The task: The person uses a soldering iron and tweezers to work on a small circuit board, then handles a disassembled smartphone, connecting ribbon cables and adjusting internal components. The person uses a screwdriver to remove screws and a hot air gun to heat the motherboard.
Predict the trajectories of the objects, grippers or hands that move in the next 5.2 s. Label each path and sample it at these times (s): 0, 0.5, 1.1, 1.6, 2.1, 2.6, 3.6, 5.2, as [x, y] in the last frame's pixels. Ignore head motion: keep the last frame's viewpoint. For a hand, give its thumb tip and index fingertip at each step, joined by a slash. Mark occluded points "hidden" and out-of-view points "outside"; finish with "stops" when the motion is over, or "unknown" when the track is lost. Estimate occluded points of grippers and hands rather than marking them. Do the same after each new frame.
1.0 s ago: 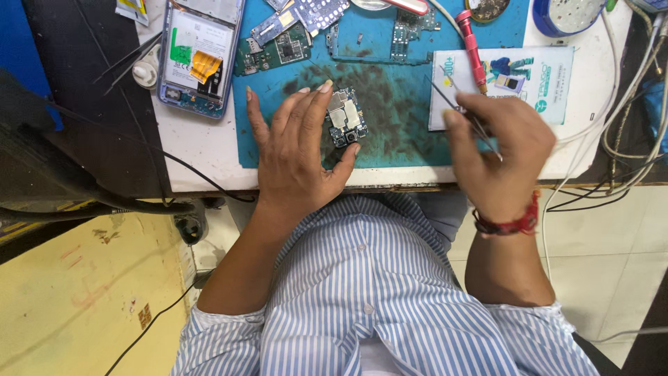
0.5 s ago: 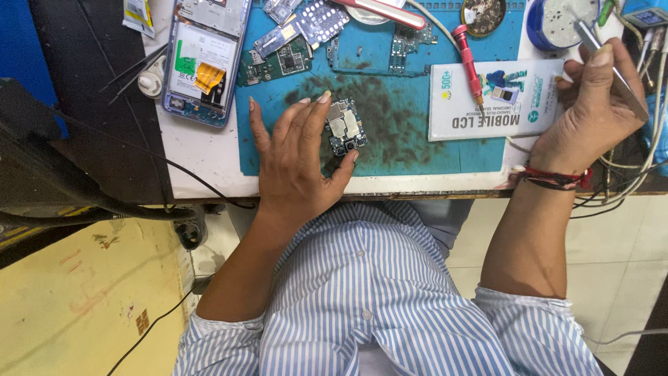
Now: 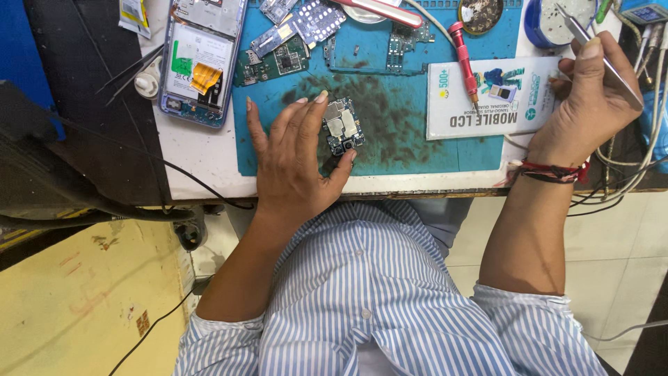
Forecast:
metal tweezers: [603, 61] [609, 64] [618, 85] [526, 195] [391, 218] [410, 203] [408, 196] [412, 194]
black and yellow hot air gun: [23, 146] [23, 146] [23, 146] [41, 178] [411, 187] [430, 162] [425, 159] [432, 159]
left hand: [350, 154]/[319, 100] [350, 157]/[317, 102] [100, 198]/[50, 200] [143, 227]/[91, 222] [291, 254]/[276, 238] [60, 167]/outside outside outside
right hand: [596, 38]/[604, 24] [609, 45]/[613, 29] [628, 63]/[655, 36] [498, 195]/[492, 180] [359, 214]/[372, 232] [366, 190]/[386, 205] [365, 187]/[384, 201] [368, 192]/[395, 203]

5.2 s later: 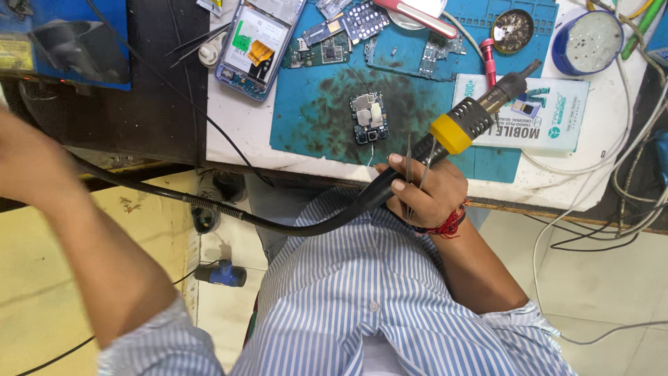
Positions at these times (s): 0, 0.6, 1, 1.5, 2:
metal tweezers: [415, 175] [408, 177] [401, 185] [451, 182] [395, 117]
black and yellow hot air gun: [438, 143] [431, 147] [422, 150] [241, 162] [246, 138]
left hand: [9, 73]/[10, 58] [166, 150]/[164, 143] [367, 249]/[366, 211] [185, 258]/[178, 213] [252, 119]/[241, 120]
right hand: [375, 172]/[397, 178] [374, 174]/[392, 183] [367, 187]/[382, 189] [397, 185]/[430, 178] [352, 144]/[381, 113]

